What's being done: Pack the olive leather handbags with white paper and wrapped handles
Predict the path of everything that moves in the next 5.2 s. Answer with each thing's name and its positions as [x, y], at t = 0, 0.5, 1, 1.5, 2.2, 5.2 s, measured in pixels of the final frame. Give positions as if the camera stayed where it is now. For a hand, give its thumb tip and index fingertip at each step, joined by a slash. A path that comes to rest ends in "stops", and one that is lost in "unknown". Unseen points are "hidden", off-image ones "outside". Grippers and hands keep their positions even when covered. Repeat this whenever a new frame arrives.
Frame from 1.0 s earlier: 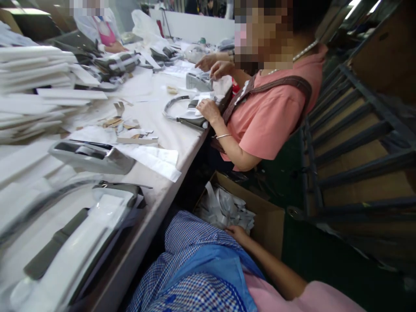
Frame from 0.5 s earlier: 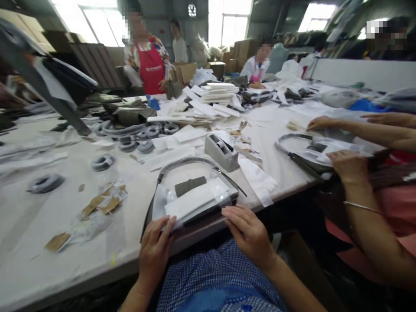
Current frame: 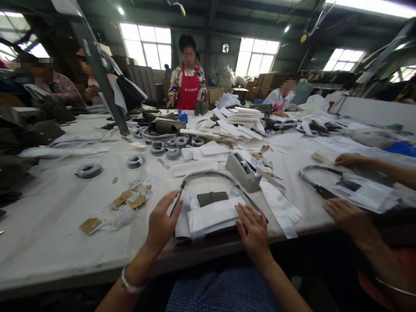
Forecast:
olive handbag wrapped in white paper: [211, 214] [204, 210] [203, 215] [198, 212] [218, 209] [201, 197]
left hand: [181, 202]/[180, 191] [191, 174]/[191, 181] unknown
right hand: [239, 221]/[236, 207] [240, 223]/[238, 208] [243, 228]/[241, 213] [240, 215]/[230, 198] [232, 207]/[224, 191] unknown

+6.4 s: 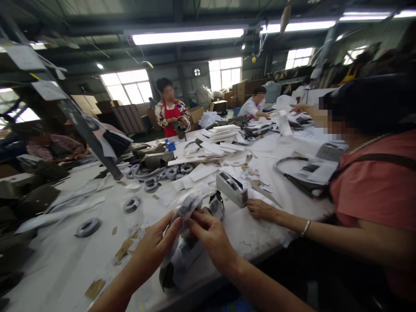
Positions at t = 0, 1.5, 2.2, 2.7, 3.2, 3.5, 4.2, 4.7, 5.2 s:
olive handbag wrapped in white paper: [190, 238] hidden [185, 229] [183, 234] [185, 234] [183, 234] [186, 228] [185, 232] [185, 232]
white-faced cardboard strip: hidden [258, 182] [233, 183] [199, 216] [183, 211] [181, 209] [183, 211] [183, 215] [181, 211]
right hand: [186, 219]/[180, 213] [261, 187]/[264, 187] [238, 190]/[239, 192] [207, 220]/[203, 221] [191, 218]/[191, 220] [190, 216]/[186, 222] [188, 215]/[184, 214] [205, 217]/[190, 215] [204, 226]/[191, 213]

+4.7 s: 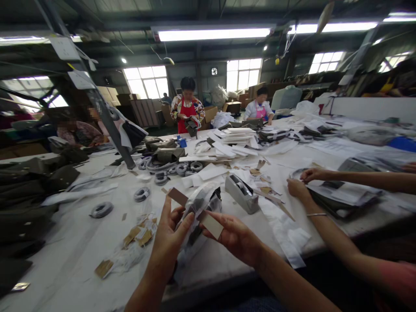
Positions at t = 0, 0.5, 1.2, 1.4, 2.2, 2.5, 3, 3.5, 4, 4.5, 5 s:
olive handbag wrapped in white paper: [195, 230] [196, 229] [202, 224] [200, 224] [199, 226] [200, 217] [200, 217] [203, 213] [200, 222] [197, 231] [205, 218]
white-faced cardboard strip: [195, 212] [193, 208] [195, 210] [196, 210] [194, 209] [194, 205] [194, 206] [195, 209] [192, 205] [190, 207] [198, 214]
left hand: [193, 211]/[171, 193] [193, 209]/[175, 192] [201, 217]/[194, 206] [200, 217]/[195, 208] [200, 213]/[177, 188] [198, 211]/[165, 191] [198, 211]/[174, 190] [198, 214]/[190, 199] [197, 212]/[192, 207] [193, 210]/[191, 212] [190, 222]/[194, 205]
right hand: [219, 218]/[203, 214] [216, 227]/[203, 212] [210, 217]/[216, 215] [208, 217]/[207, 215] [205, 213]/[198, 211] [204, 211]/[198, 204] [203, 211]/[199, 207] [202, 210]/[196, 209] [201, 208]/[197, 215] [198, 210]/[196, 213] [196, 212]/[197, 214]

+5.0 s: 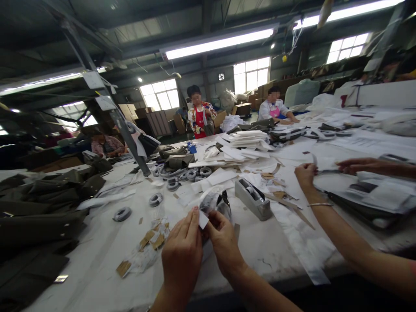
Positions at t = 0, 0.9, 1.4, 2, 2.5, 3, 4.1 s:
olive handbag wrapped in white paper: [209, 224] [205, 230] stops
white-faced cardboard strip: [202, 219] [197, 219] [193, 218] [188, 217] [192, 215] stops
piece of clear tape: hidden hidden hidden [267, 210] [241, 211] [194, 214] [192, 214]
left hand: [195, 227]/[198, 211] [197, 226]/[193, 210] [192, 224]/[184, 209] [187, 221]/[177, 209] [190, 220]/[181, 207] [192, 223]/[185, 208] [192, 220]/[181, 206]
right hand: [200, 218]/[202, 219] [206, 223]/[201, 223] [257, 193]/[260, 200] [266, 205]/[268, 209] [242, 213]/[242, 201] [194, 217]/[204, 194] [207, 222]/[212, 207]

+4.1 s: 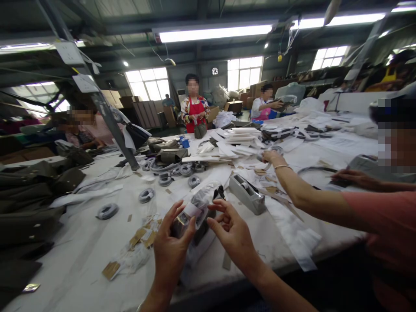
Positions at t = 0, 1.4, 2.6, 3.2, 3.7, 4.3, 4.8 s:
olive handbag wrapped in white paper: [198, 225] [206, 221] [202, 225] [195, 231] stops
white-faced cardboard strip: [192, 211] [203, 219] [200, 207] [199, 203] [199, 203] [199, 203] hidden
brown hang tag with string: hidden hidden hidden hidden hidden [145, 193] [162, 198]
left hand: [194, 217]/[180, 202] [203, 230]/[199, 216] [178, 240]/[178, 222] [155, 230]/[163, 224] [145, 210]/[141, 211] [138, 190]/[138, 191] [149, 178]/[151, 180]
right hand: [210, 219]/[214, 202] [203, 213]/[206, 197] [243, 243]/[238, 230] [228, 248]/[221, 239] unknown

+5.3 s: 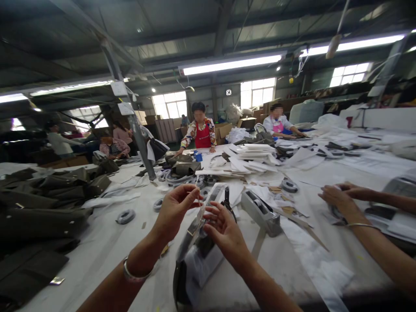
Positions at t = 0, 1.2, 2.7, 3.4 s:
brown hang tag with string: [208, 217] [233, 213] [244, 214] [249, 214]
left hand: [200, 191]/[199, 192] [225, 207]/[223, 196] [223, 211]/[223, 206] [233, 218]/[237, 223]
right hand: [204, 225]/[210, 203] [235, 219]/[234, 206] [247, 214]/[241, 209] [253, 214]/[248, 204]

